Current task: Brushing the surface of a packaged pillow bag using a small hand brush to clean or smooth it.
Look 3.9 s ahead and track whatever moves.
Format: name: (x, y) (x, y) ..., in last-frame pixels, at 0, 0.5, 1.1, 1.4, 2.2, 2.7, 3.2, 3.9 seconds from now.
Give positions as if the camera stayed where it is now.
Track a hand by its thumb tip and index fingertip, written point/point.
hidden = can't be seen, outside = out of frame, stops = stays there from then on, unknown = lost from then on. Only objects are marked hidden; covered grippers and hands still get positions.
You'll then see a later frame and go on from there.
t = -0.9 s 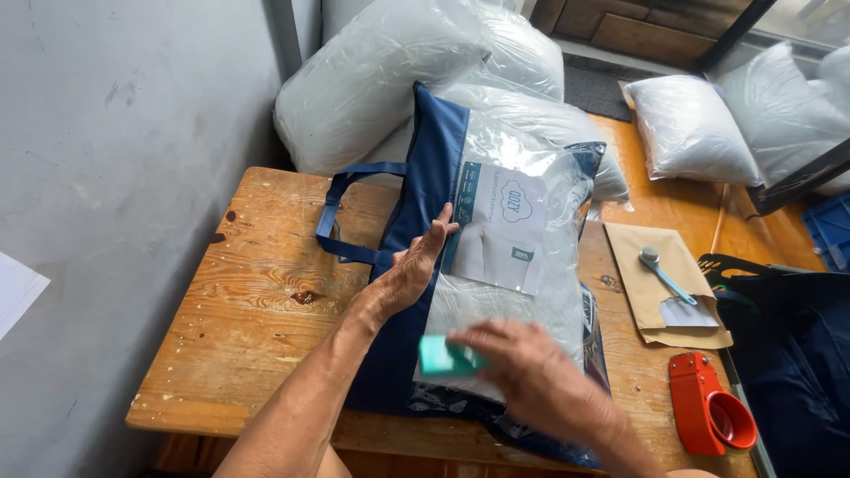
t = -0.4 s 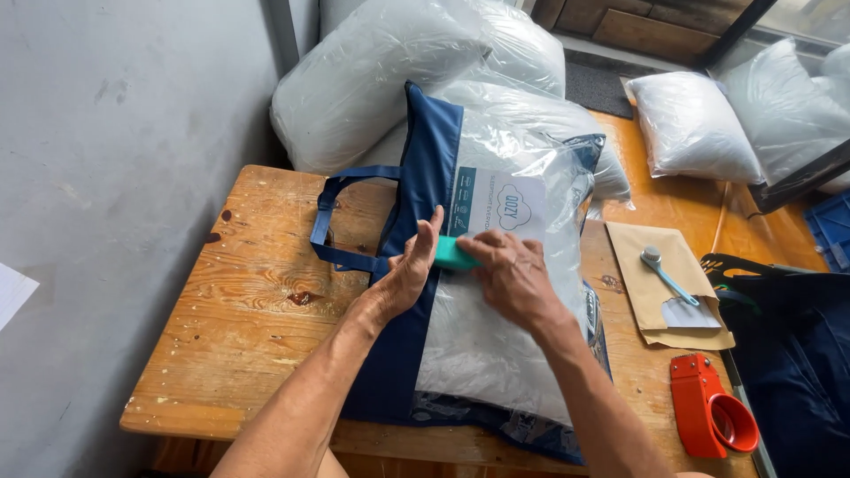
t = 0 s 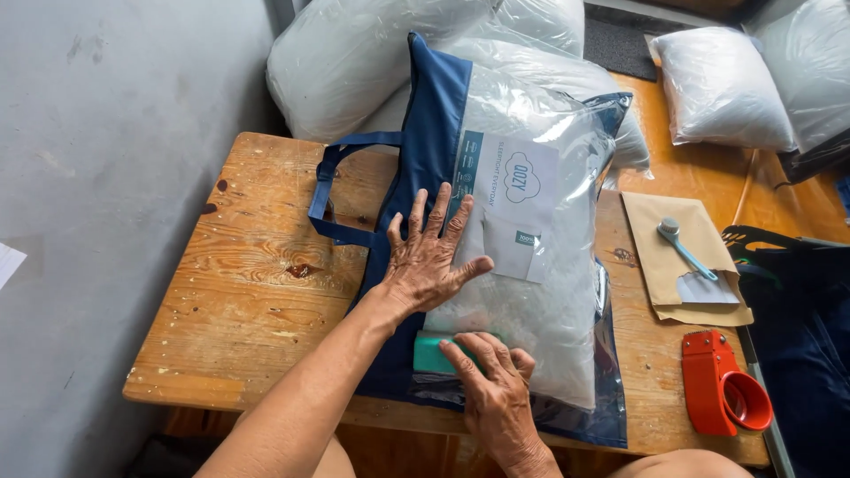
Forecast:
small teal hand brush: (442, 353) (443, 409) (519, 192) (504, 311) (504, 370) (544, 232) (516, 395) (588, 275)
left hand: (488, 260)/(469, 196) (492, 271)/(490, 208) (495, 269)/(482, 205) (494, 264)/(484, 205) (506, 309)/(500, 206) (511, 288)/(497, 210) (508, 296)/(505, 211) (512, 315)/(507, 215)
right hand: (473, 365)/(445, 341) (468, 431)/(444, 394) (533, 211)/(514, 170) (531, 327)/(505, 289) (533, 377)/(505, 341) (563, 259)/(536, 221) (544, 408)/(520, 381) (570, 297)/(612, 251)

